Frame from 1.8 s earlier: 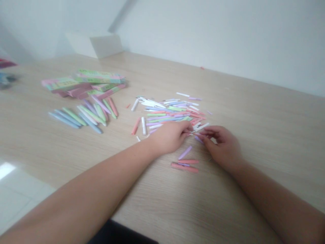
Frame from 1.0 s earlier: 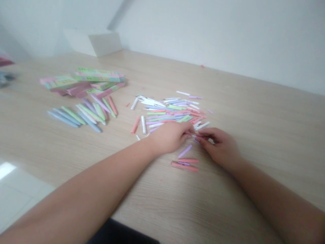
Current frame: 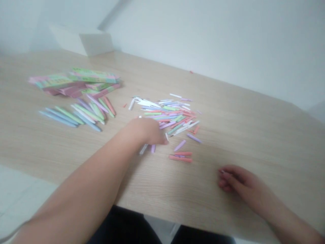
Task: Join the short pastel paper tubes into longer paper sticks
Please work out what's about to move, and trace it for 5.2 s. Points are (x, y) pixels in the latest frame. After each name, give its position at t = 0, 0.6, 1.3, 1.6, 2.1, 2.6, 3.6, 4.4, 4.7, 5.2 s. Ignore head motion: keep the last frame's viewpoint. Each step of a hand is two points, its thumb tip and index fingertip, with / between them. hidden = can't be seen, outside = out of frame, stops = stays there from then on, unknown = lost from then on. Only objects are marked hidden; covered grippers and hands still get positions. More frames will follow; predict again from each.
short purple tube: (180, 146) (180, 146) (179, 145) (179, 144) (178, 148) (184, 156) (179, 144) (182, 144) (181, 143) (179, 135)
left hand: (170, 140)/(156, 137) (165, 137)/(166, 131) (182, 136)/(183, 137) (186, 150)/(180, 150) (182, 158)/(178, 156) (183, 152)/(177, 155) (180, 141)/(174, 144) (181, 142)/(174, 145) (182, 142)/(173, 144) (181, 135)/(172, 137)
right hand: (224, 172)/(221, 173) (196, 143)/(191, 137) (197, 143)/(196, 139) (196, 145)/(192, 142) (196, 144)/(191, 140) (199, 178)/(193, 180) (198, 148)/(194, 144) (202, 144)/(200, 141) (232, 210)/(235, 178) (193, 168)/(193, 143)

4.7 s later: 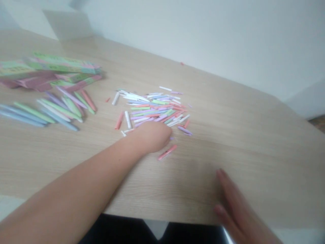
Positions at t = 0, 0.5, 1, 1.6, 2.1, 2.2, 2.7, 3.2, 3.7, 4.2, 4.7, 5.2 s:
short purple tube: (172, 138) (169, 130) hidden hidden hidden hidden hidden hidden hidden hidden hidden hidden
left hand: (172, 137)/(163, 140) (171, 131)/(161, 133) (167, 126)/(164, 129) (174, 129)/(168, 133) (178, 131)/(171, 138) (177, 132)/(172, 138) (179, 126)/(176, 130) (180, 126)/(176, 129) (180, 124)/(176, 128) (181, 124)/(176, 128) (177, 127)/(172, 130) (174, 128)/(170, 132)
right hand: (220, 200)/(223, 170) (183, 163)/(183, 138) (180, 141)/(177, 133) (182, 136)/(181, 132) (180, 137)/(175, 128) (180, 138)/(175, 128) (180, 136)/(181, 123) (182, 135)/(184, 123) (182, 135)/(184, 126) (183, 134)/(184, 126) (183, 133)/(183, 130) (183, 134)/(182, 132)

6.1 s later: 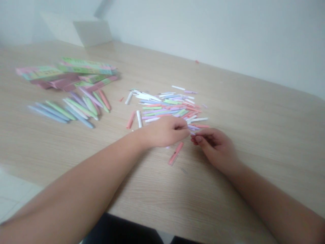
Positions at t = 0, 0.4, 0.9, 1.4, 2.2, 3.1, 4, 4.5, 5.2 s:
small purple plug piece: (192, 133) (197, 152) (206, 186) (199, 138) (190, 164) (205, 140) (210, 133) (210, 135) hidden
long purple tube: hidden hidden hidden hidden hidden hidden (192, 131) (193, 133) (182, 104)
left hand: (188, 132)/(181, 137) (190, 138)/(184, 142) (186, 121)/(178, 129) (184, 126)/(187, 120) (175, 126)/(182, 123) (171, 119)/(164, 120) (187, 133)/(187, 133) (189, 135)/(190, 136) (181, 110)/(179, 115)
right hand: (196, 138)/(196, 136) (191, 145)/(187, 132) (203, 184)/(196, 177) (194, 141)/(198, 135) (190, 173)/(188, 168) (200, 144)/(202, 138) (205, 135)/(212, 132) (204, 137)/(208, 132) (184, 143)/(176, 143)

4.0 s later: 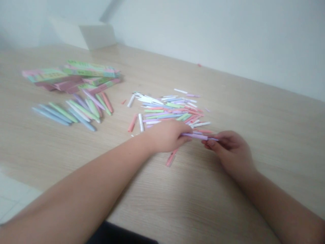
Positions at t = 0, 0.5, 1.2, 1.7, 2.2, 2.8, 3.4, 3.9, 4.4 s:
long purple tube: (194, 136) (196, 138) (184, 108) (166, 94) (174, 102) (179, 123) (175, 114) (167, 103) (162, 107)
left hand: (189, 138)/(189, 138) (191, 141)/(192, 141) (184, 115)/(182, 119) (174, 102)/(172, 104) (177, 113)/(176, 113) (174, 128)/(172, 128) (174, 123)/(174, 123) (171, 107)/(172, 110) (165, 91)/(168, 114)
right hand: (208, 141)/(216, 138) (207, 143)/(211, 138) (186, 148)/(178, 148) (178, 132)/(172, 129) (177, 133)/(173, 130) (194, 127)/(189, 126) (186, 133)/(179, 131) (183, 131)/(178, 129) (180, 134)/(174, 131)

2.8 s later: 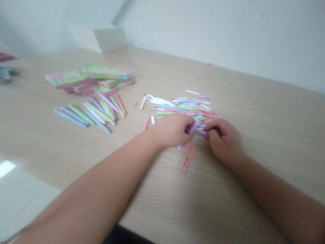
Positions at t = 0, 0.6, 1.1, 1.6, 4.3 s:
long purple tube: (194, 127) (190, 118) (182, 106) (178, 111) (190, 120)
left hand: (189, 132)/(187, 132) (189, 127)/(188, 127) (187, 110)/(187, 113) (182, 94)/(183, 118) (193, 106)/(183, 129)
right hand: (210, 131)/(204, 130) (202, 137)/(194, 135) (197, 135)/(192, 133) (195, 138)/(187, 134) (226, 119)/(226, 113)

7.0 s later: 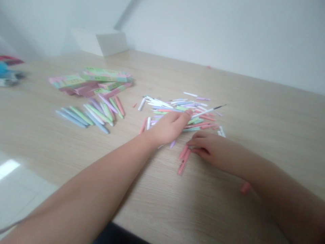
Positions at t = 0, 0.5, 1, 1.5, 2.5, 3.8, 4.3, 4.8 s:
long purple tube: (188, 119) (190, 119) (194, 126) (198, 141) (200, 145) (199, 147) (202, 146) (200, 136)
thin white stick with dark tip: (208, 111) (208, 114) (210, 127) (213, 146) (214, 151) (215, 152) (217, 151) (219, 139)
left hand: (193, 108)/(183, 129) (194, 111)/(183, 129) (199, 121)/(183, 134) (204, 137)/(187, 140) (207, 143)/(187, 144) (206, 153)/(194, 149) (208, 148)/(196, 150) (207, 137)/(196, 143)
right hand: (197, 149)/(189, 153) (195, 147)/(193, 152) (239, 199)/(222, 199) (235, 159)/(243, 141) (229, 159)/(232, 143) (231, 162)/(226, 153) (229, 158)/(227, 149) (225, 151)/(222, 139)

